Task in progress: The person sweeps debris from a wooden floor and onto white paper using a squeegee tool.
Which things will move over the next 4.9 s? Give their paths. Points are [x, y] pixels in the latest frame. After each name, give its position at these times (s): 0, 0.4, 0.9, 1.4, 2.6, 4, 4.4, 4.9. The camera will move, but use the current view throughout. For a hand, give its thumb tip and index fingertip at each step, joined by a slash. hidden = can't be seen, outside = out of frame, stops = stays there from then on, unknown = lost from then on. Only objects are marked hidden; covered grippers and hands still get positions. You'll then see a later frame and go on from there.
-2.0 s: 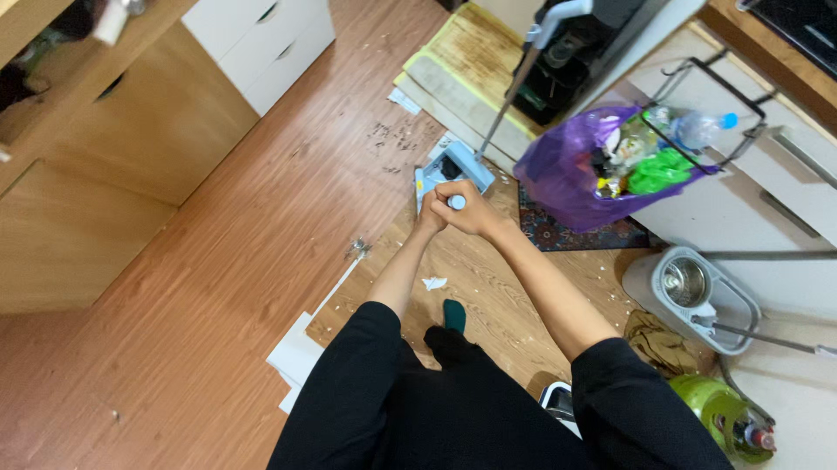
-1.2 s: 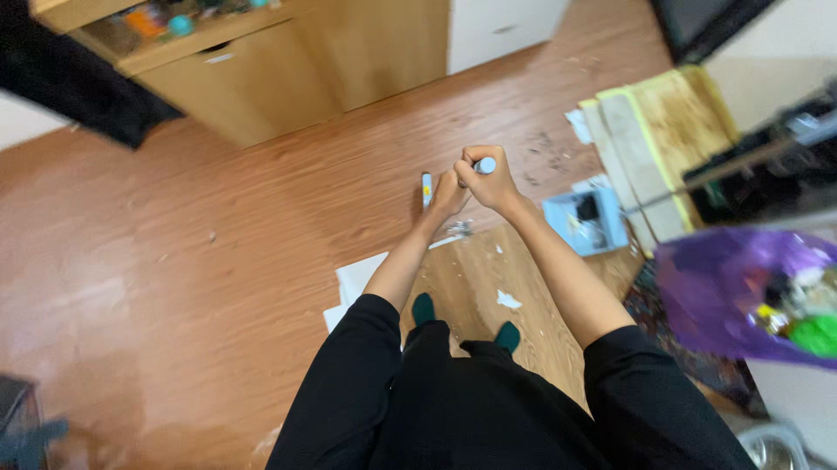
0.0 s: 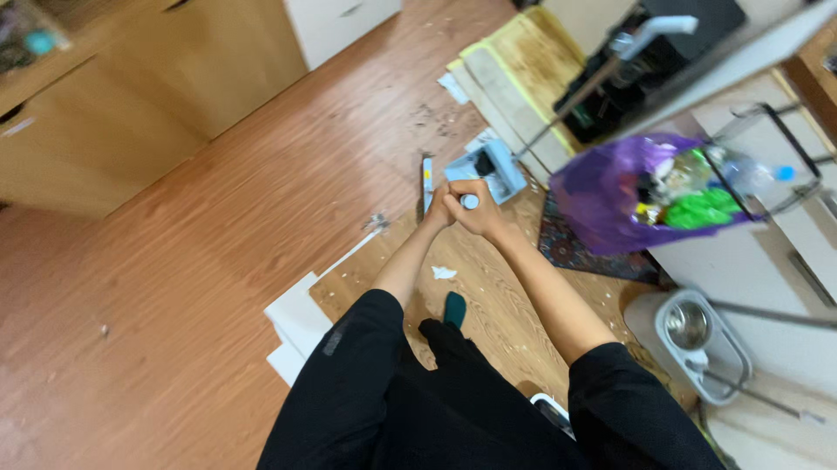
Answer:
light blue long-handled squeegee broom: [445, 195] [476, 173] [330, 199] [207, 327] [478, 201] [328, 57] [373, 56] [349, 30]
left hand: [468, 191]/[474, 188] [492, 180]/[489, 176] [358, 183]/[356, 178] [240, 281]/[238, 279] [496, 195]/[487, 183] [368, 87]/[367, 89] [406, 83]/[413, 77] [380, 82]/[375, 79]
right hand: [447, 197]/[459, 203] [459, 181]/[468, 185] [320, 189]/[338, 196] [184, 298]/[208, 300] [474, 201]/[483, 202] [331, 15]/[334, 35] outside/[373, 9] [352, 18]/[351, 38]

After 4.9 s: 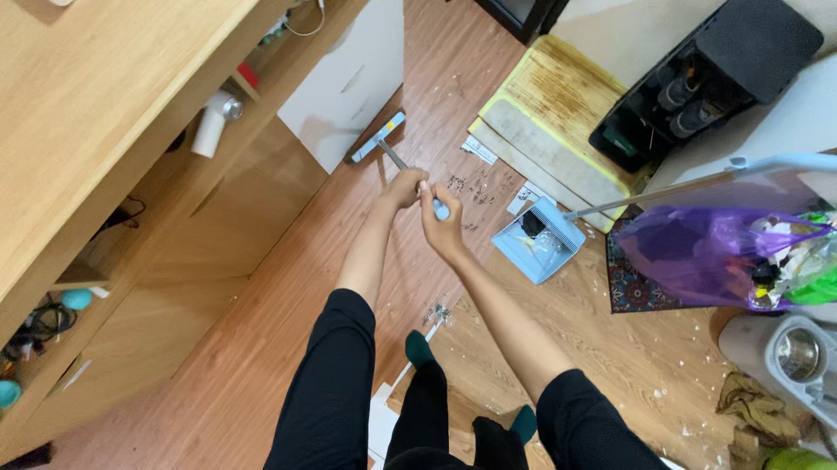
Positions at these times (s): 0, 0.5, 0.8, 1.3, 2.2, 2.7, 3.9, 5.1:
light blue long-handled squeegee broom: [400, 164] [486, 210] [490, 196] [455, 227] [396, 327] [506, 293] outside [775, 423]
left hand: [430, 187]/[425, 185] [503, 213]/[511, 193] [513, 202]/[504, 195] [478, 229]/[475, 224] [428, 293]/[430, 284] [525, 265]/[523, 258] outside [738, 402]/[743, 396]
right hand: [424, 185]/[424, 202] [499, 168]/[500, 190] [540, 163]/[535, 190] [488, 211]/[495, 236] [421, 298]/[441, 316] [503, 331]/[522, 333] outside [836, 454]/outside

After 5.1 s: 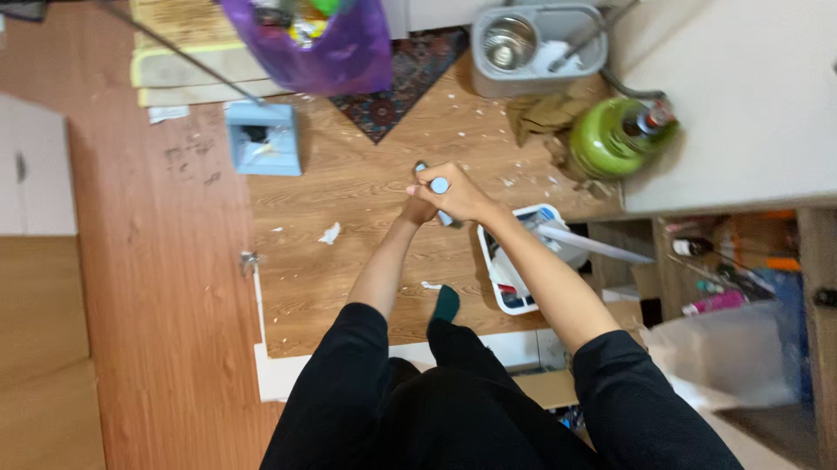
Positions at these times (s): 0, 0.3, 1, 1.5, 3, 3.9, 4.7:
light blue long-handled squeegee broom: [435, 192] [366, 199] [446, 178] [329, 234] [198, 397] outside [148, 438]
left hand: [450, 193]/[452, 184] [396, 187]/[400, 182] [471, 187]/[471, 176] [363, 212]/[365, 211] [261, 375]/[263, 375] [373, 459]/[379, 453] [216, 425]/[216, 423]
right hand: [413, 189]/[437, 195] [372, 172]/[395, 185] [432, 200]/[444, 200] [313, 223]/[337, 228] [184, 432]/[195, 450] outside outside

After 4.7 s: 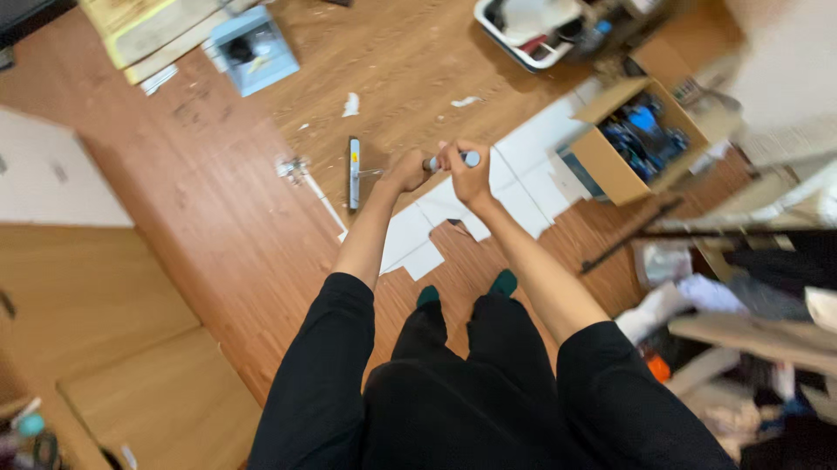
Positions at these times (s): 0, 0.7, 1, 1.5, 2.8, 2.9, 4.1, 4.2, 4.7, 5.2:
light blue long-handled squeegee broom: [399, 167] [629, 299] [577, 274] [424, 222] [637, 367] [608, 368] outside outside outside [461, 407]
left hand: [433, 171]/[431, 172] [643, 294]/[647, 286] [577, 263]/[583, 255] [450, 232]/[450, 231] [634, 350]/[636, 342] [611, 350]/[616, 340] outside outside outside [478, 401]/[482, 399]
right hand: [447, 143]/[449, 167] [676, 277]/[674, 299] [594, 247]/[602, 270] [487, 230]/[482, 249] [668, 355]/[672, 374] [643, 361]/[648, 381] outside outside outside outside

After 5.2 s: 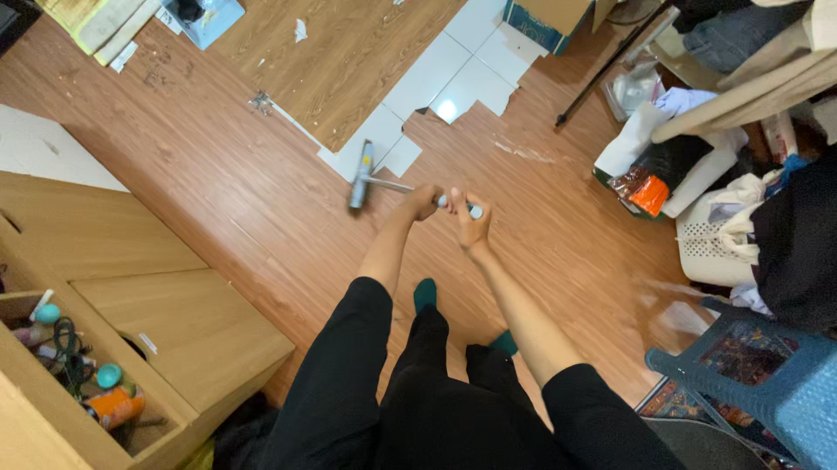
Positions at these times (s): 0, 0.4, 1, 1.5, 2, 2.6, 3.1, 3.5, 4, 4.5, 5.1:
light blue long-handled squeegee broom: [408, 189] [474, 199] [766, 340] [667, 339] [522, 303] [725, 448] outside outside [565, 408] [452, 425] [425, 278]
left hand: [438, 202]/[441, 201] [510, 205]/[503, 207] [760, 345]/[766, 344] [647, 331]/[650, 325] [534, 312]/[524, 306] [728, 444]/[735, 443] outside outside [578, 390]/[582, 390] [480, 367]/[482, 367] [450, 243]/[446, 242]
right hand: [455, 190]/[454, 211] [565, 172]/[563, 200] outside [683, 318]/[686, 341] [584, 336]/[577, 355] outside outside outside outside [501, 393]/[510, 407] [432, 280]/[443, 282]

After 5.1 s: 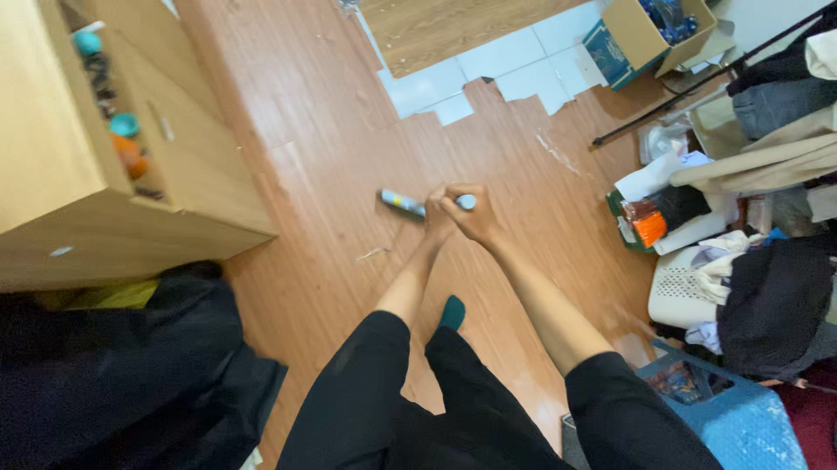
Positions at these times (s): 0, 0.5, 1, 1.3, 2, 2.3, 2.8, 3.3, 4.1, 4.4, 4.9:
light blue long-handled squeegee broom: [430, 205] [520, 129] [545, 202] [494, 127] outside [553, 18] outside outside outside outside outside
left hand: [462, 197]/[459, 195] [559, 140]/[553, 142] [560, 197]/[564, 189] [514, 139]/[519, 133] [509, 40]/[516, 39] [554, 45]/[554, 43] outside outside outside outside outside
right hand: [442, 198]/[449, 206] [576, 114]/[574, 135] [559, 136]/[556, 157] [511, 69]/[511, 94] outside outside outside outside outside outside outside

